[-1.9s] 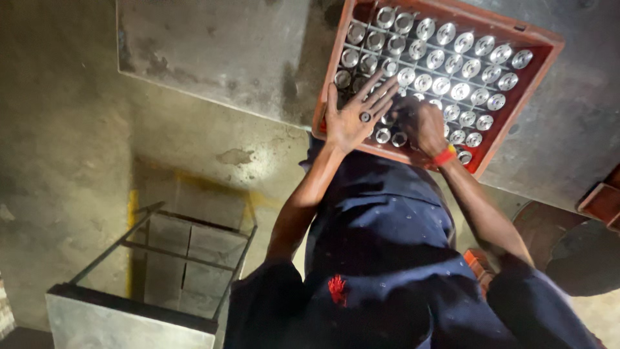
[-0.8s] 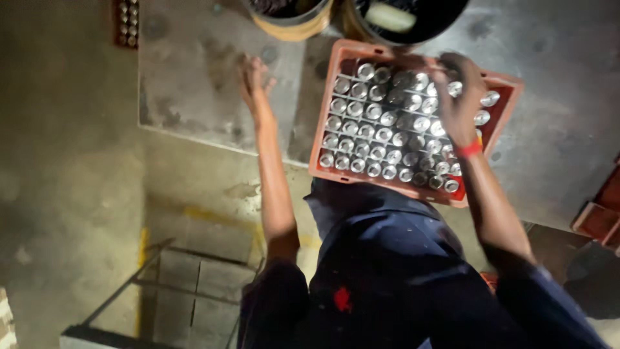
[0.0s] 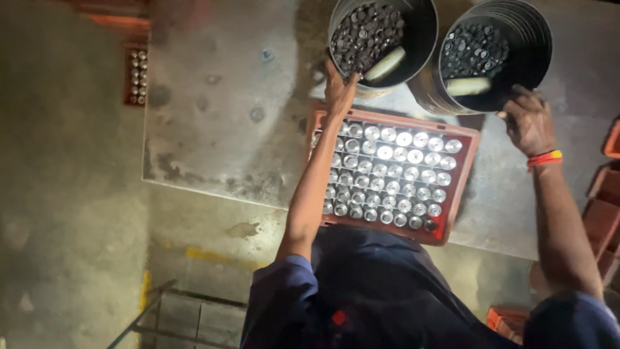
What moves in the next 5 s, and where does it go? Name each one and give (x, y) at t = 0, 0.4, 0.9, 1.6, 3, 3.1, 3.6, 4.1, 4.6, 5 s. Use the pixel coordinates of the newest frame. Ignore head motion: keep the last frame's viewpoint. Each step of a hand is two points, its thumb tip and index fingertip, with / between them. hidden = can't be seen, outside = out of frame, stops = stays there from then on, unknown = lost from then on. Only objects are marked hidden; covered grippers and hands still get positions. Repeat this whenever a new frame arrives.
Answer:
round metal tin of dark parts: (382, 41) (389, 74) stops
round metal tin of dark parts: (487, 56) (495, 79) stops
handful of small black rings: hidden hidden (375, 64) (361, 140) (351, 201) (340, 204) (338, 198) (341, 195) (337, 197) (350, 189)
left hand: (361, 66)/(325, 44) (302, 141)/(305, 121) (263, 211)/(268, 194) (318, 161)/(334, 152) (346, 183)/(356, 184) (335, 186)/(343, 184) (331, 182)/(340, 177) (337, 179)/(342, 176) (336, 181)/(340, 177) (354, 178)/(351, 168)
right hand: (494, 107)/(499, 106) (379, 74)/(394, 37) (355, 61)/(351, 50) (358, 140)/(349, 136) (381, 164)/(385, 155) (376, 166)/(378, 159) (360, 154)/(363, 149) (375, 157)/(376, 151) (369, 133)/(374, 131) (360, 182)/(357, 176)

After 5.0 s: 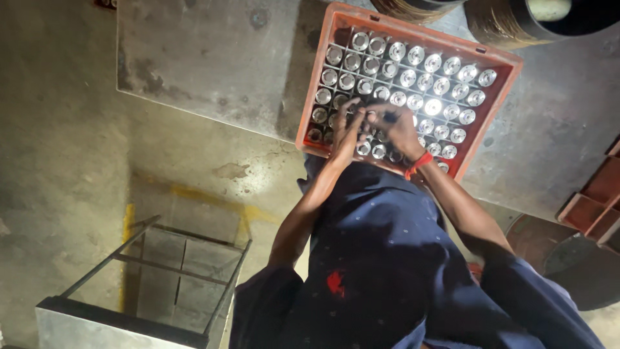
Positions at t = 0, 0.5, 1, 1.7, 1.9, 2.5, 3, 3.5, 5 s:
handful of small black rings: (356, 124) (349, 131) (371, 148) (356, 147) (362, 145) (366, 143) (386, 151) (375, 160) (395, 154)
left hand: (363, 111)/(360, 101) (345, 109)/(355, 113) (373, 120)/(369, 115) (351, 130)/(366, 130) (362, 133)/(373, 126) (358, 123)/(373, 127) (390, 143)/(392, 134) (377, 143)/(382, 148) (404, 135)/(406, 141)
right hand: (369, 116)/(367, 110) (391, 35)/(402, 31) (381, 144)/(384, 138) (382, 139)/(389, 136) (380, 131)/(388, 127) (412, 142)/(418, 135) (405, 146)/(402, 134) (414, 144)/(422, 140) (454, 149)/(461, 141)

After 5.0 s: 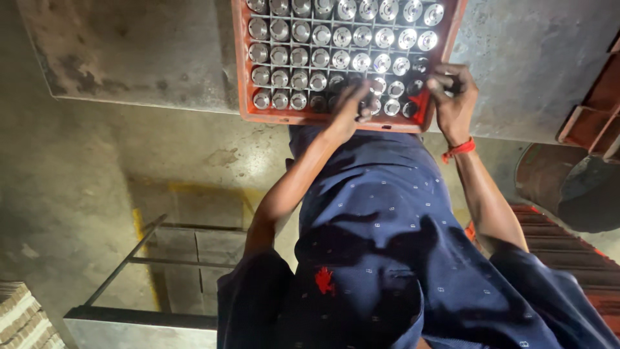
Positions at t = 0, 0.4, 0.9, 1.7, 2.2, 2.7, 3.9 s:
handful of small black rings: (364, 105) (351, 103) (328, 105) (334, 103) (323, 93) (351, 110) hidden
left hand: (369, 80)/(374, 87) (350, 83)/(359, 81) (326, 84)/(337, 73) (331, 77)/(346, 74) (277, 70)/(328, 50) (316, 72)/(363, 76) (316, 52)/(367, 32)
right hand: (426, 84)/(432, 74) (423, 83)/(431, 75) (361, 76)/(363, 69) (359, 84)/(363, 74) (367, 54)/(374, 47) (367, 91)/(362, 79) (359, 98)/(359, 83)

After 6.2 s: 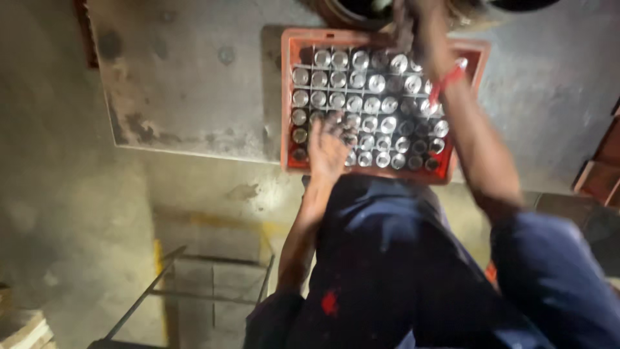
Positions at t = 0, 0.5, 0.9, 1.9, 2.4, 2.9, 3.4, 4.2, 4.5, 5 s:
handful of small black rings: (407, 24) (377, 153) (367, 150) (342, 147) (347, 151) (341, 143) (348, 147) (339, 145) (343, 146) (351, 146)
left hand: (315, 120)/(343, 112) (373, 124)/(392, 121) (363, 135)/(377, 139) (337, 135)/(350, 133) (348, 138)/(353, 126) (335, 132)/(347, 130) (341, 132)/(353, 134) (333, 125)/(344, 125) (341, 127)/(350, 117) (344, 129)/(354, 129)
right hand: (408, 10)/(399, 29) (382, 143)/(377, 136) (445, 137)/(452, 134) (389, 121)/(393, 115) (376, 110)/(377, 102) (391, 96)/(393, 86) (371, 69)/(384, 57) (374, 49)/(383, 45) (380, 72)/(383, 64) (396, 106)/(402, 104)

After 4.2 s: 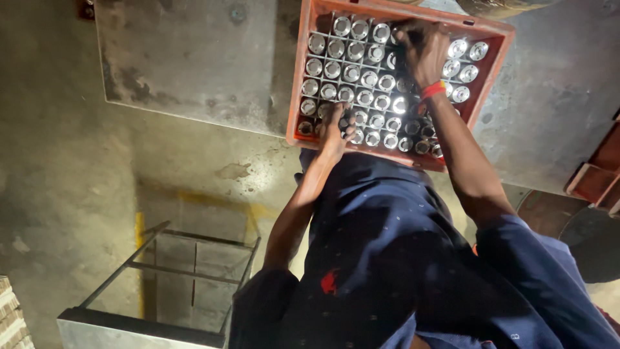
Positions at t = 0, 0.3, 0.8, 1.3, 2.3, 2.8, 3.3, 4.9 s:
handful of small black rings: (345, 124) (350, 125) (356, 127) (372, 132) (368, 125) (361, 132) (365, 124) hidden
left hand: (341, 102)/(352, 105) (350, 105)/(359, 96) (352, 109)/(361, 110) (375, 116)/(378, 103) (365, 107)/(377, 106) (362, 111)/(372, 108) (354, 110)/(373, 102) (311, 118)/(344, 100)
right hand: (395, 24)/(404, 21) (398, 49)/(401, 41) (408, 88)/(414, 87) (384, 118)/(382, 110) (399, 88)/(401, 84) (419, 34)/(425, 33) (426, 102)/(429, 98) (438, 49)/(440, 43)

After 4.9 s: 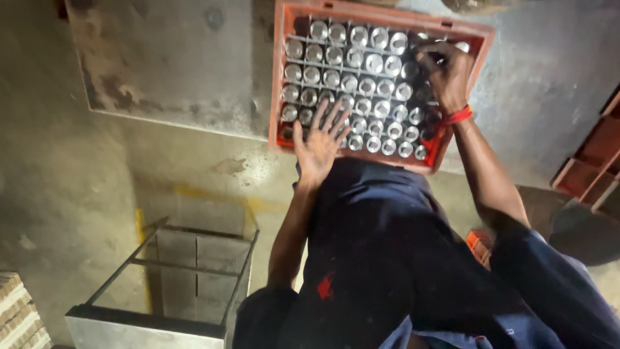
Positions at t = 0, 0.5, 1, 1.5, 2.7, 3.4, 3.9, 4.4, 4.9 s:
handful of small black rings: hidden hidden outside (366, 127) (371, 142) (365, 125) (355, 123) (367, 125) (362, 129)
left hand: (294, 122)/(327, 101) (283, 121)/(318, 101) (299, 104)/(329, 89) (361, 102)/(383, 98) (378, 118)/(386, 119) (368, 108)/(377, 97) (354, 105)/(367, 107) (368, 112)/(376, 105) (360, 114)/(374, 113)

